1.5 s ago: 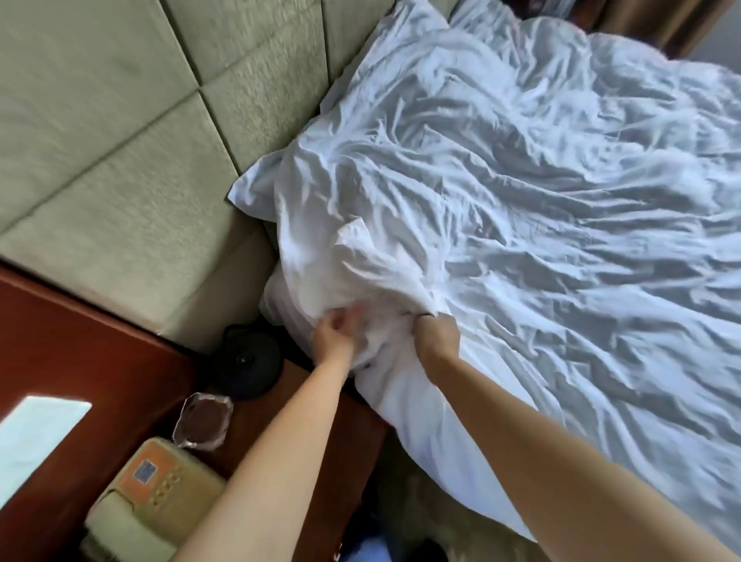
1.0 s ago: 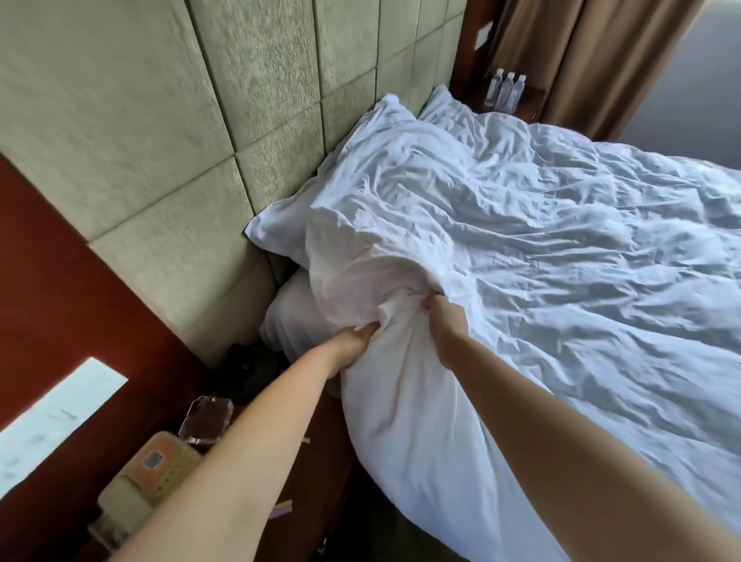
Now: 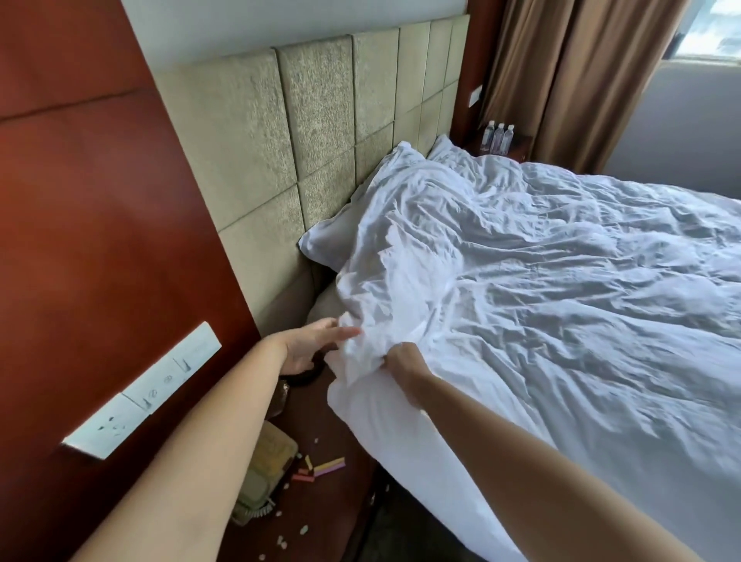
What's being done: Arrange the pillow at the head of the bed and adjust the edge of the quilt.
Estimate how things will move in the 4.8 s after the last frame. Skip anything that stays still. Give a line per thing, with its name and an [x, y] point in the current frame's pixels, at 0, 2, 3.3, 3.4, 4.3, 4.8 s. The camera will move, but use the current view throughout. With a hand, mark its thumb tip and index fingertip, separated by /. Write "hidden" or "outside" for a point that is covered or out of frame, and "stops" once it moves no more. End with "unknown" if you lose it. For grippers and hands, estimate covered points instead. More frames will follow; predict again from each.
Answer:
white quilt: [544, 313] [592, 339] [611, 301] [608, 285] [544, 211] [527, 236]
left hand: [370, 330]/[362, 331] [276, 383]/[276, 380] [425, 217]/[410, 220] [432, 204]/[417, 203] [457, 100]/[440, 90] [475, 170]/[459, 162]
right hand: [388, 355]/[381, 360] [414, 448]/[415, 443] [541, 313]/[539, 313] [558, 266]/[554, 268] [550, 110]/[549, 108] [502, 190]/[507, 175]

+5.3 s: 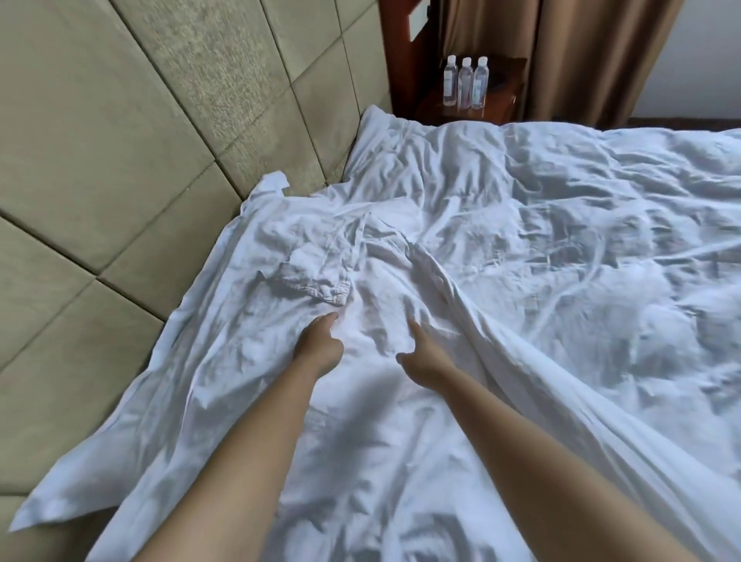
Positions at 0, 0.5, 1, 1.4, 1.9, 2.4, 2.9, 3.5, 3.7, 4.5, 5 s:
white quilt: [509, 313] [509, 313] [509, 313] [484, 289] [458, 273] [433, 294] [421, 352] [421, 352] [421, 352] [367, 345] [350, 364]
left hand: [327, 343]/[334, 312] [252, 349]/[264, 317] [276, 288]/[278, 251] [255, 222]/[259, 233] [255, 222]/[249, 234] [231, 313]/[228, 301] [159, 527]/[172, 470] [132, 520]/[135, 483] [152, 481]/[161, 445] [105, 553]/[136, 527] [44, 536]/[37, 541]
right hand: [402, 353]/[410, 314] [322, 345]/[327, 311] [311, 277]/[336, 264] [313, 262]/[341, 243] [300, 222]/[311, 193] [250, 326]/[255, 308] [210, 494]/[218, 461] [170, 527]/[180, 488] [165, 480]/[179, 450] [125, 419]/[133, 394] [130, 460]/[132, 438]

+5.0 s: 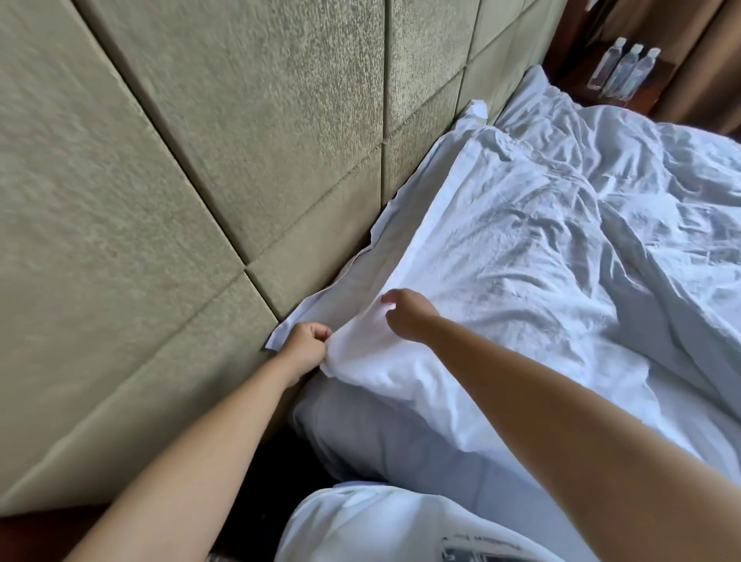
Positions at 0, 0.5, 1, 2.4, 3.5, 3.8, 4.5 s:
white quilt: [591, 284] [595, 284] [594, 284] [605, 289] [597, 249] [610, 250] [686, 284]
left hand: [318, 352]/[330, 351] [276, 307]/[282, 323] [344, 353]/[337, 355] [336, 329]/[336, 337] [407, 218]/[398, 223] [401, 243]/[387, 236] [452, 279]/[454, 261]
right hand: [398, 310]/[382, 295] [388, 338]/[370, 313] [385, 358]/[370, 335] [396, 321]/[388, 304] [448, 262]/[440, 252] [451, 273]/[445, 258] [504, 301]/[499, 272]

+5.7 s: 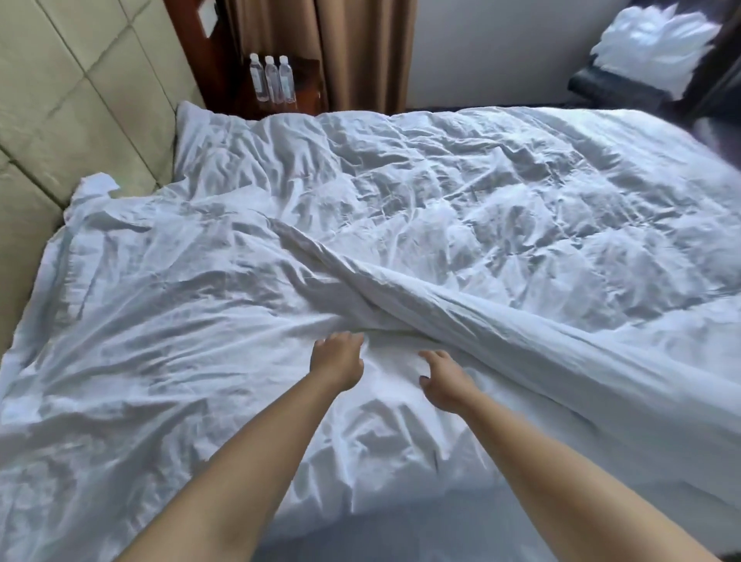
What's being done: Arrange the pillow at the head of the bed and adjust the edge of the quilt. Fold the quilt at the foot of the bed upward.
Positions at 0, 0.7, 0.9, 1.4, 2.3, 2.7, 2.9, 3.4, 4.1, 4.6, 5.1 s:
white quilt: [417, 272] [499, 273] [503, 274] [533, 223] [505, 223] [454, 245] [454, 245] [454, 245] [454, 245] [454, 245] outside
left hand: [358, 352]/[360, 332] [475, 351]/[492, 322] [483, 329]/[498, 308] [498, 262]/[508, 264] [496, 268]/[490, 252] [535, 281]/[535, 261] [566, 311]/[558, 293] [739, 420]/[724, 390] outside outside outside
right hand: [423, 375]/[421, 348] [531, 375]/[527, 341] [545, 370]/[528, 346] [578, 280]/[566, 269] [528, 285]/[522, 261] [574, 292]/[575, 265] [620, 328]/[622, 298] outside outside outside outside

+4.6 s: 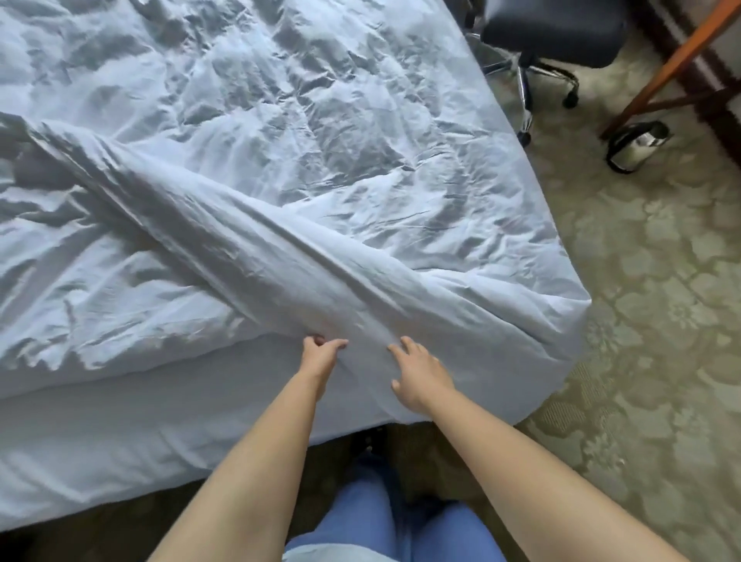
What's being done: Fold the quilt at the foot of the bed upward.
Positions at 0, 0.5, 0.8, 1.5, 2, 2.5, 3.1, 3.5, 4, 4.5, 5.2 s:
white quilt: [255, 174] [283, 170] [307, 168] [390, 125] [598, 44] [688, 13] outside outside outside outside outside
left hand: [345, 342]/[327, 342] [412, 321]/[402, 325] [463, 270]/[476, 261] [551, 317]/[525, 317] [641, 211]/[661, 205] outside/[715, 229] outside outside outside outside outside
right hand: [392, 374]/[389, 338] [429, 377]/[431, 329] [491, 288]/[483, 286] [499, 264]/[490, 261] [642, 257]/[619, 260] [670, 172]/[637, 176] outside outside outside outside outside

